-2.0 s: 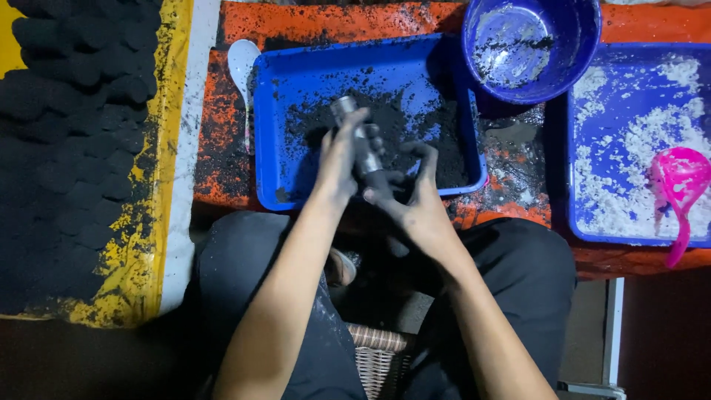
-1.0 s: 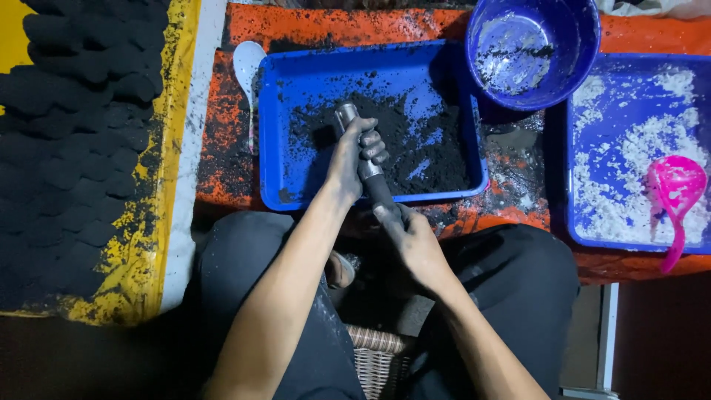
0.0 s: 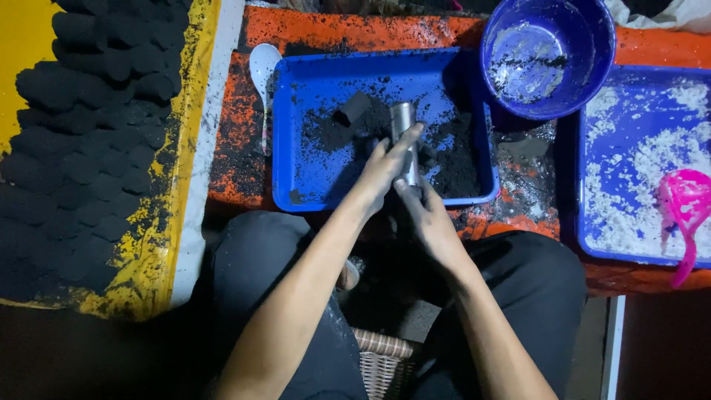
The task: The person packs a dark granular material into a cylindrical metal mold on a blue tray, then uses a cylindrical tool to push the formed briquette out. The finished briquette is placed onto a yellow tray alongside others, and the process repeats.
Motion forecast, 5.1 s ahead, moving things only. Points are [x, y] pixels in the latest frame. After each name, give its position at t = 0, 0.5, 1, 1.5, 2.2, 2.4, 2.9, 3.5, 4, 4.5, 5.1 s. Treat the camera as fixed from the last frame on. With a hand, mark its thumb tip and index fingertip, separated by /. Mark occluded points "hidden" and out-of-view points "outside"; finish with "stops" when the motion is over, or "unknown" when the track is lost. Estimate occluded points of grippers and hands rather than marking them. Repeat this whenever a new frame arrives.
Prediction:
silver metal tube mold: [404, 142] [439, 113] [430, 109] [437, 116] [423, 129] [412, 130] [398, 129] [401, 127] [397, 128] [392, 130] [409, 129]
black cylindrical plunger rod: [408, 193] [437, 164] [430, 158] [443, 169] [433, 183] [424, 181] [415, 176] [419, 174] [417, 175] [413, 177] [429, 176]
dark cylindrical briquette: [353, 109] [354, 103] [348, 103] [305, 129] outside outside outside outside outside outside outside
left hand: [428, 129]/[394, 142] [339, 124]/[363, 75] [359, 126]/[359, 79] [332, 159]/[319, 93] outside outside outside outside outside outside unknown
right hand: [399, 178]/[395, 187] [430, 148]/[418, 170] [423, 145]/[413, 161] [426, 154]/[420, 160] [429, 171]/[423, 171] [417, 172]/[414, 169] [402, 168]/[410, 158] [404, 166]/[409, 165] [402, 170]/[405, 171] [397, 170]/[403, 169] [413, 169]/[421, 165]

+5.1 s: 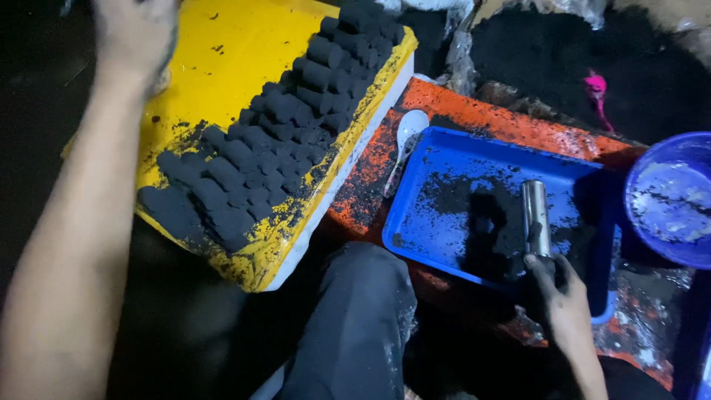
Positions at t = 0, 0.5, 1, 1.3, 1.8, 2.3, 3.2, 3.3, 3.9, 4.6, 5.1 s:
silver metal tube mold: [535, 219] [528, 218] [485, 196] [471, 201] [473, 201] [468, 198] [478, 213] [478, 221] [460, 178] [468, 153] [458, 143]
black cylindrical plunger rod: [541, 268] [522, 268] [504, 257] [499, 264] [484, 263] [500, 266] [552, 279] [559, 283] [596, 267] [545, 201] [542, 195]
right hand: [529, 255]/[534, 254] [508, 257]/[513, 261] [521, 259]/[518, 304] [512, 266]/[514, 312] [490, 283]/[496, 276] [526, 271]/[513, 301] [578, 313]/[579, 287] [587, 319]/[595, 284] [646, 284]/[628, 310] [525, 239]/[542, 203] [462, 208]/[501, 180]

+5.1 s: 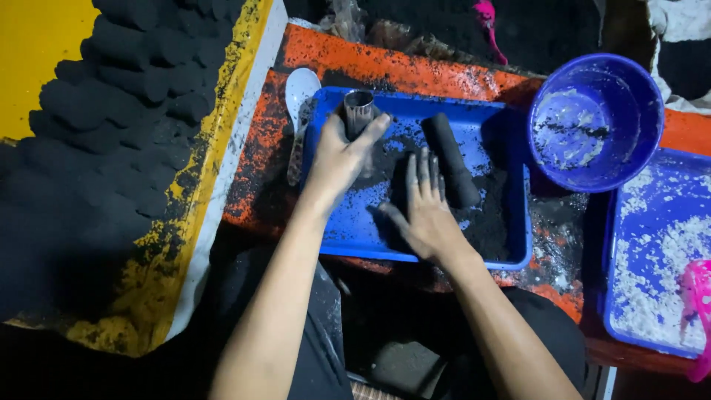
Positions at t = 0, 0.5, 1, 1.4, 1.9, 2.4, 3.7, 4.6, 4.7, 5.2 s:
silver metal tube mold: [359, 126] [354, 118] [348, 126] [357, 135] [350, 134] [353, 151] [326, 136] [382, 149] [405, 163] [443, 190]
black cylindrical plunger rod: [454, 160] [454, 160] [454, 160] [457, 161] [394, 137] [382, 120] stops
left hand: [390, 116]/[377, 126] [357, 78]/[342, 97] [357, 90]/[353, 101] [369, 106]/[363, 111] [360, 101]/[355, 108] [380, 125]/[370, 134] [346, 114]/[342, 129] [407, 159]/[393, 136] [426, 174]/[417, 152] [448, 208]/[443, 184]
right hand: [381, 197]/[416, 153] [355, 159]/[351, 128] [366, 239]/[364, 241] [482, 205]/[481, 183] [436, 192]/[434, 176] [474, 230]/[485, 212] [320, 243]/[323, 219] [421, 187]/[411, 188] [468, 154]/[456, 169] [513, 119]/[483, 139]

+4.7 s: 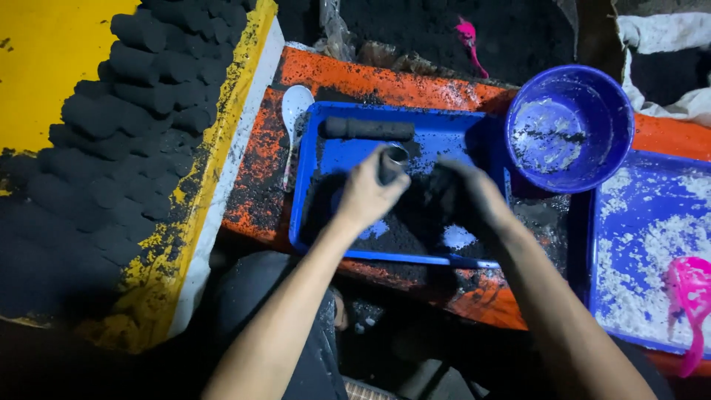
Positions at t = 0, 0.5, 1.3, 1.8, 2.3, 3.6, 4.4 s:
silver metal tube mold: [391, 167] [428, 192] [426, 194] [413, 198] [412, 193] [422, 192] [411, 194]
left hand: [410, 176]/[402, 156] [433, 209]/[428, 187] [423, 209]/[424, 179] [416, 221]/[402, 204] [411, 209]/[400, 205] [425, 214]/[416, 188] [411, 214]/[397, 209]
right hand: [446, 156]/[437, 171] [481, 121]/[457, 141] [455, 142]/[438, 147] [442, 237]/[430, 208] [358, 259]/[362, 243] [464, 137]/[454, 147] [447, 195]/[433, 159]

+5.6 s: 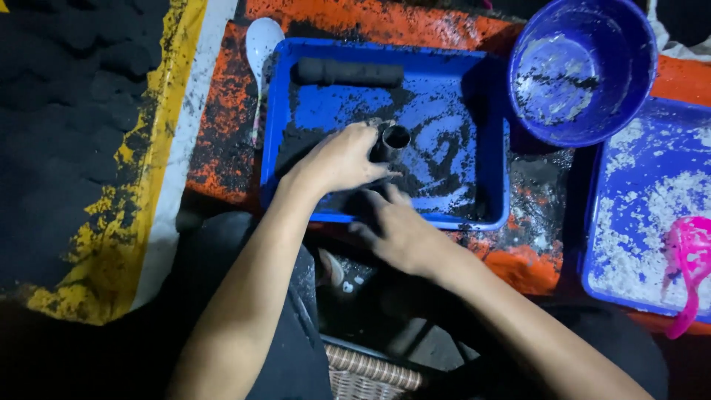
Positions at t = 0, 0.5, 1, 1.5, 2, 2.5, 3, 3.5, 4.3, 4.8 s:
left hand: [393, 160]/[370, 157] [388, 155]/[360, 159] [391, 159]/[365, 165] [394, 159]/[368, 165] [393, 166]/[370, 166] [397, 170]/[377, 165] [374, 170]/[361, 157] [391, 167]/[379, 163] [395, 166]/[380, 171] [391, 176]/[380, 167]
right hand: [350, 225]/[364, 189] [320, 206]/[323, 205] [370, 201]/[371, 213] [428, 190]/[442, 172] [414, 208]/[420, 195] [452, 101]/[437, 124] [439, 28]/[410, 79] [438, 128]/[419, 101] [404, 214]/[415, 211] [452, 82]/[433, 109]

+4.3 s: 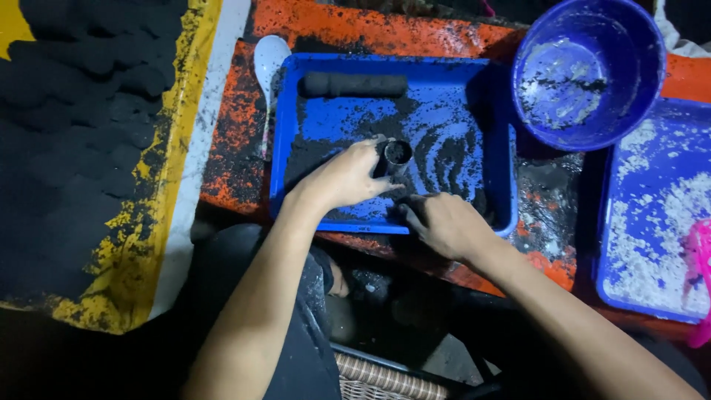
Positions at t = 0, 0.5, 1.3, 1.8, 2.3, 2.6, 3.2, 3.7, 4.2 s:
silver metal tube mold: [396, 159] [399, 160] [401, 158] [399, 163] [405, 160] [405, 164] [397, 171] stops
black cylindrical plunger rod: [354, 86] [354, 86] [354, 86] [344, 116] [448, 80] [439, 112] [429, 135] [424, 151] [403, 147]
left hand: [397, 177]/[383, 182] [393, 187]/[383, 178] [399, 186]/[382, 176] [398, 185]/[386, 164] [402, 186]/[402, 163] [397, 187]/[391, 173] [398, 191]/[403, 153] [406, 193]/[404, 159] [409, 190]/[398, 168]
right hand: [408, 224]/[420, 220] [448, 96]/[432, 121] [396, 114]/[396, 82] [376, 123]/[357, 92] [454, 14]/outside [525, 20]/[481, 62] [495, 61]/[466, 98] [461, 85]/[442, 121] [419, 102]/[399, 134]

